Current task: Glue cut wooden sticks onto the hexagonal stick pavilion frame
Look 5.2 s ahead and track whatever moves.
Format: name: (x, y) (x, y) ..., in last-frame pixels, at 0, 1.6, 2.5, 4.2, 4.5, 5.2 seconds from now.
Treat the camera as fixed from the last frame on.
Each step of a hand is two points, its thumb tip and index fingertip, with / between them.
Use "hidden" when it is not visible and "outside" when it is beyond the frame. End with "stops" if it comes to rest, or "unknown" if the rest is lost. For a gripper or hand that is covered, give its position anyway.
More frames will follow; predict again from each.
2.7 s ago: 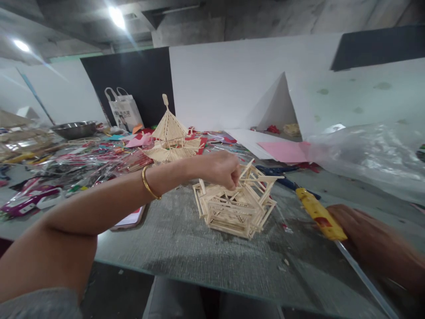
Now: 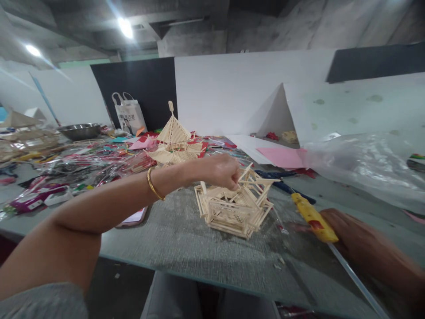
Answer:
yellow hot glue gun: (313, 219) (307, 217) (311, 219) (304, 219) (311, 216) hidden
left hand: (233, 187)/(233, 190) (236, 150)/(236, 154) (236, 135)/(236, 141) (200, 162)/(199, 163) (211, 155)/(210, 155) (168, 174)/(174, 171)
right hand: (328, 229)/(320, 229) (318, 228)/(312, 227) (325, 229)/(317, 228) (317, 231)/(313, 228) (322, 229)/(317, 225) unknown

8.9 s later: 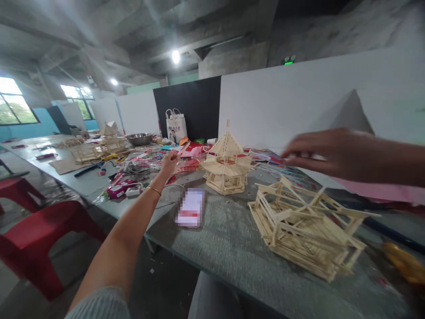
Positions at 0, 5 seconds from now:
right hand: (282, 148)/(281, 154) (217, 92)/(214, 100)

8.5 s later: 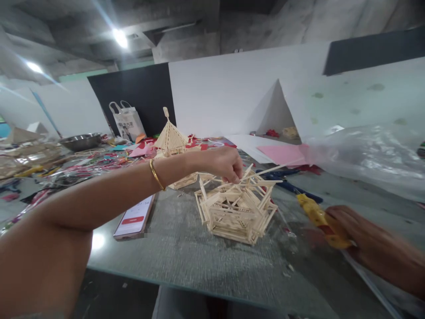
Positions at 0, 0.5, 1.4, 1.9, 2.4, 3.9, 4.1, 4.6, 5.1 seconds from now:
yellow hot glue gun: hidden (318, 238) (323, 243) (325, 245) (330, 245) (322, 219) stops
dark blue cutting pliers: (284, 183) (284, 183) (284, 183) (284, 183) (284, 183) hidden (287, 169) (319, 152) (308, 155)
long thin wooden stick: (264, 172) (277, 180) (280, 188) (284, 193) (283, 190) (273, 126) (266, 119) (277, 110) (285, 111)
left hand: (236, 183)/(237, 185) (237, 188)/(239, 189) (238, 192)/(239, 194) (239, 193)/(240, 195) (239, 191)/(241, 194) (266, 139)/(263, 140) (260, 132)/(258, 132) (266, 128)/(266, 128) (269, 132)/(268, 135)

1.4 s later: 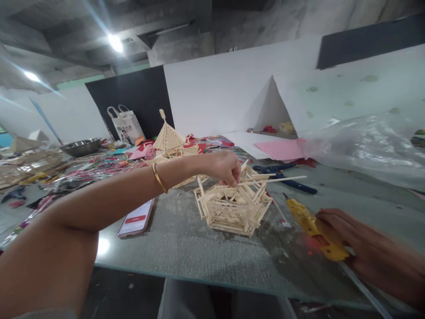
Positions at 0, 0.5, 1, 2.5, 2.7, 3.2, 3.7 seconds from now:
yellow hot glue gun: (316, 230) (317, 232) (321, 232) (317, 210) stops
dark blue cutting pliers: (279, 176) (279, 176) (279, 176) hidden (283, 162) (310, 143) (299, 147)
long thin wooden stick: (272, 180) (276, 185) (275, 182) (264, 122) (258, 116) (268, 106) (276, 107)
left hand: (234, 186)/(234, 189) (234, 187)/(236, 189) (234, 185)/(236, 188) (258, 134)/(256, 136) (252, 128)/(251, 128) (259, 124)/(259, 125) (262, 128)/(262, 131)
right hand: (325, 239)/(312, 225) (328, 238)/(315, 229) (343, 243)/(320, 223) unknown

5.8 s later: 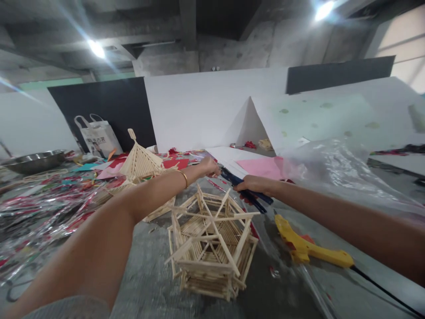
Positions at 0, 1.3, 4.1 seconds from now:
dark blue cutting pliers: (243, 188) (233, 188) hidden
left hand: (219, 174)/(218, 175) (211, 178)/(211, 179) (208, 234)/(209, 232)
right hand: (232, 189)/(238, 192) (224, 192)/(229, 196) (274, 210)/(269, 198)

